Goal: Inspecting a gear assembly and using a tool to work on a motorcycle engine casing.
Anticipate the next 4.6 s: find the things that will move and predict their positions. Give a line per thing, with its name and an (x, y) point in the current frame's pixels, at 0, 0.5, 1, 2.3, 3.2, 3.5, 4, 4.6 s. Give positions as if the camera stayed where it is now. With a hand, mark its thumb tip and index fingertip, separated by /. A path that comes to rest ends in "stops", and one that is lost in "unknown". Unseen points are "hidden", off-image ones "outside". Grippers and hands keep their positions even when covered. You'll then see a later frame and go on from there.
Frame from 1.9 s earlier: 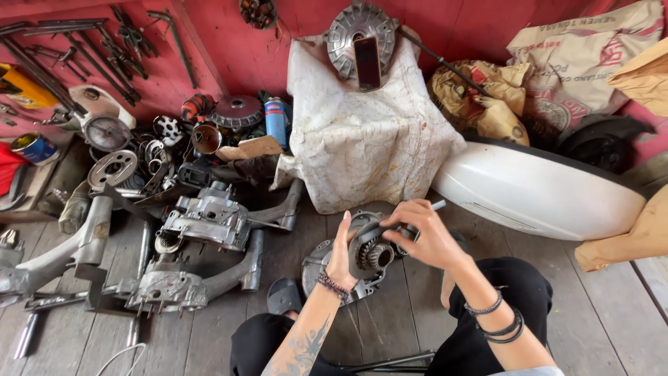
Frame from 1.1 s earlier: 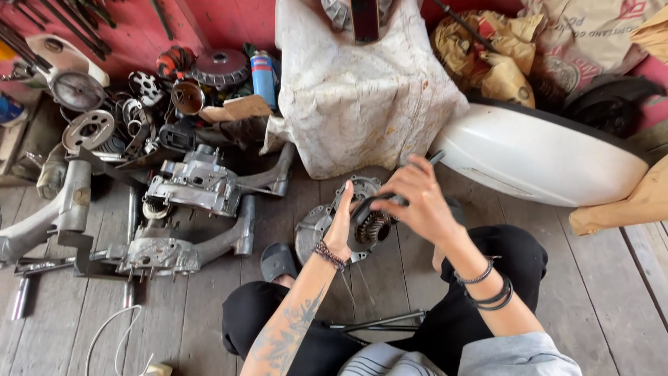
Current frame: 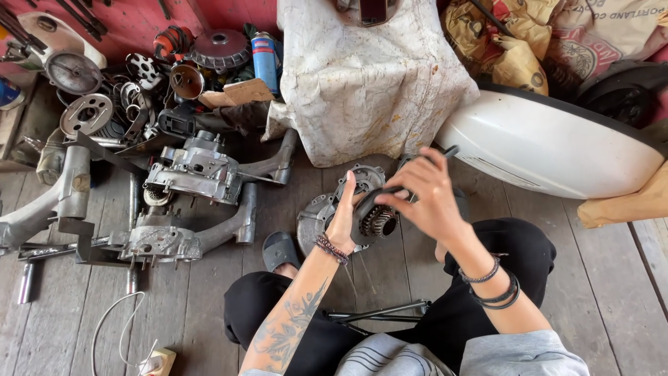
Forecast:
round metal clutch plate with gear: (376, 218) (372, 216) (370, 217) (336, 191) stops
long dark grey hand tool: (405, 184) (415, 176) (399, 187) (376, 215) (369, 223) stops
left hand: (355, 170)/(392, 193) (352, 170)/(388, 192) (350, 167)/(389, 190) (303, 174)/(337, 153) (312, 167)/(336, 171) (312, 167)/(336, 170) (312, 166)/(335, 169) (316, 167)/(330, 171)
right hand: (376, 200)/(387, 189) (380, 188)/(392, 180) (372, 197)/(384, 189) (365, 214)/(379, 213) (352, 227)/(368, 230) (350, 226)/(365, 231) (351, 222)/(368, 228) (350, 224)/(365, 234)

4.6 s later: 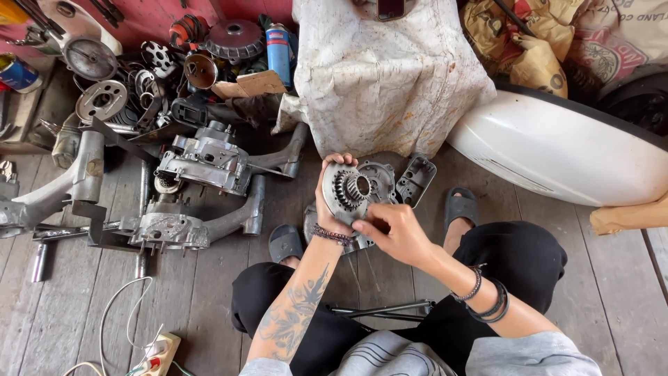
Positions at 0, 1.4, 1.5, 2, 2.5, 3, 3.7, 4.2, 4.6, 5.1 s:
round metal clutch plate with gear: (349, 189) (407, 170) (412, 167) (375, 183) (363, 177) (347, 168) (363, 176) (368, 176) (373, 180) (384, 193)
long dark grey hand tool: (374, 223) (465, 177) (466, 177) (428, 170) (405, 206) (403, 196) (397, 204) (395, 205) (388, 213) (418, 196)
left hand: (326, 161)/(340, 166) (360, 168)/(379, 150) (378, 193)/(386, 149) (381, 162)/(377, 146) (372, 161)/(360, 157) (351, 152)/(340, 143) (372, 163)/(360, 156) (377, 167)/(364, 160) (383, 173)/(369, 164) (400, 182)/(384, 174)
right hand: (358, 220)/(373, 230) (441, 160)/(440, 155) (448, 157)/(445, 152) (423, 169)/(410, 173) (395, 204)/(399, 199) (389, 199)/(395, 196) (384, 205)/(390, 201) (378, 209)/(384, 204) (379, 209)/(384, 206) (403, 186)/(405, 184)

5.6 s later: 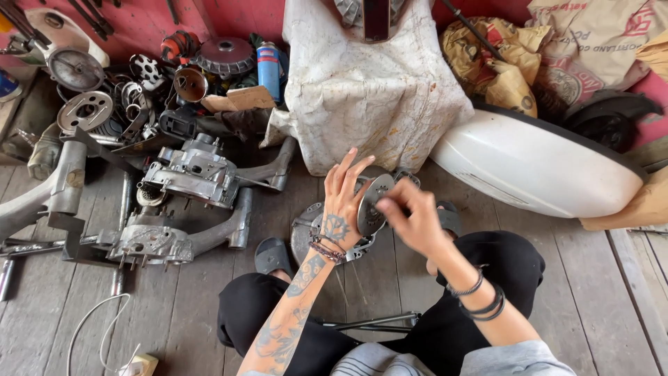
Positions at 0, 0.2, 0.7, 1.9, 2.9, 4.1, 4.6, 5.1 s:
round metal clutch plate with gear: (376, 205) (373, 201) (371, 200) (350, 189) (373, 209) (364, 196) (366, 199) (368, 199)
long dark grey hand tool: (400, 206) (399, 195) (383, 218) (396, 193) (396, 198) (400, 195) (405, 191) (406, 193)
left hand: (385, 194)/(373, 185) (386, 191)/(371, 181) (384, 195)/(366, 180) (347, 166)/(339, 144) (389, 216)/(379, 178) (378, 201)/(369, 178) (381, 204)/(370, 176) (385, 207)/(374, 181)
right hand: (380, 201)/(382, 200) (384, 192)/(386, 193) (369, 213)/(374, 212) (387, 193)/(394, 194) (387, 197)/(392, 194) (394, 192)/(397, 196) (401, 189)/(403, 195) (404, 189)/(406, 197)

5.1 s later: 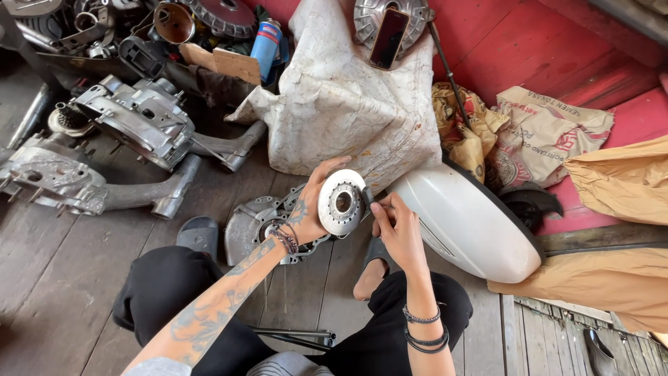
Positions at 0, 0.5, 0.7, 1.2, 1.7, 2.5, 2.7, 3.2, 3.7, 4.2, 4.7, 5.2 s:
round metal clutch plate with gear: (342, 203) (344, 206) (347, 208) (337, 193) (338, 197) (330, 193) (331, 190) (327, 187) (324, 185) (334, 190) stops
long dark grey hand tool: (376, 209) (357, 221) (365, 214) (372, 215) (362, 231) (360, 229) (376, 211) (369, 218) (363, 223) (375, 217) (366, 219) (386, 214)
left hand: (357, 215)/(352, 187) (355, 220)/(349, 197) (357, 219)/(353, 195) (349, 202)/(341, 184) (352, 208)/(344, 184) (346, 199)/(338, 175) (347, 197)/(340, 174) (344, 195)/(337, 173) (342, 192)/(335, 171) (346, 192)/(339, 173) (344, 188)/(338, 171) (352, 188)/(346, 171)
right hand: (375, 204)/(373, 213) (347, 218)/(351, 224) (356, 210)/(359, 215) (363, 217)/(369, 221) (350, 229)/(354, 232) (349, 225)/(353, 229) (366, 211)/(369, 216) (360, 217)/(362, 222) (359, 220)/(361, 226) (368, 212)/(365, 213) (358, 214)/(360, 225) (379, 209)/(379, 213)

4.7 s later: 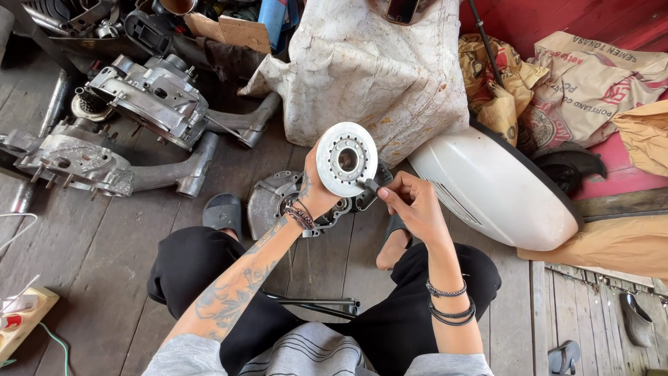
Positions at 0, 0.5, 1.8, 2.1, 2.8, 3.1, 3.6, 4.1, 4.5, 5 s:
round metal clutch plate with gear: (347, 160) (349, 161) (360, 163) (367, 164) (387, 187) (393, 197) (385, 205) (357, 195) (362, 206) (376, 202)
long dark grey hand tool: (388, 193) (409, 187) (385, 206) (386, 202) (435, 130) (440, 134) (432, 135) (386, 111) (394, 120) (419, 138)
left hand: (364, 162)/(357, 144) (372, 161)/(366, 144) (366, 156)/(363, 148) (374, 167)/(373, 143) (394, 195)/(384, 183) (406, 199)/(389, 189) (395, 206)/(391, 192) (369, 200)/(364, 181) (365, 185)/(373, 181) (394, 195)/(395, 186)
right hand: (380, 189)/(383, 199) (402, 182)/(402, 187) (359, 200)/(366, 197) (368, 201)/(371, 186) (406, 154)/(412, 145) (392, 186)/(407, 160) (375, 186)/(394, 160) (334, 178)/(346, 145) (338, 185)/(350, 159) (355, 200)/(374, 173)

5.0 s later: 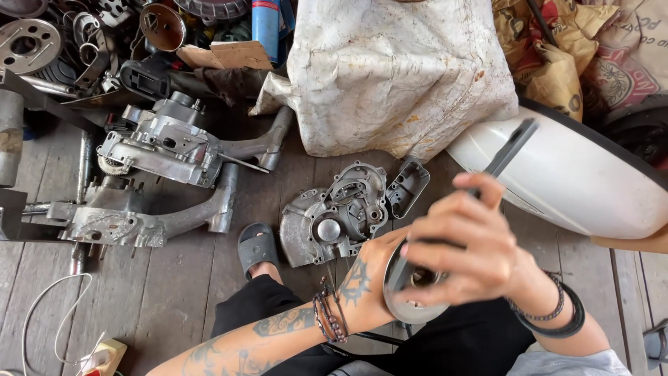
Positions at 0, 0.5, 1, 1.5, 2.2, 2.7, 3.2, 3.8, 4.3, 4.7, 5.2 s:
round metal clutch plate with gear: (417, 280) (413, 274) (415, 275) (409, 271) (413, 272) (414, 274) (413, 274) (408, 273) stops
long dark grey hand tool: (464, 201) (447, 215) (453, 206) (463, 192) (453, 199) (446, 209) (449, 206) (446, 212) (445, 210) (456, 186) (447, 205)
left hand: (439, 270)/(440, 254) (432, 256)/(439, 244) (435, 266)/(429, 251) (408, 241)/(417, 241) (434, 262)/(422, 243) (430, 261)/(433, 243) (428, 269)/(426, 245) (425, 254)/(422, 244) (422, 266)/(422, 249) (419, 263)/(413, 252) (427, 268)/(418, 250)
right hand: (391, 296)/(410, 253) (389, 300)/(402, 262) (390, 297)/(404, 258) (386, 286)/(408, 247) (387, 283)/(407, 247) (389, 296)/(403, 255) (388, 289)/(406, 254) (389, 295)/(404, 258) (385, 291)/(402, 260) (390, 274)/(408, 239) (388, 290)/(406, 255)

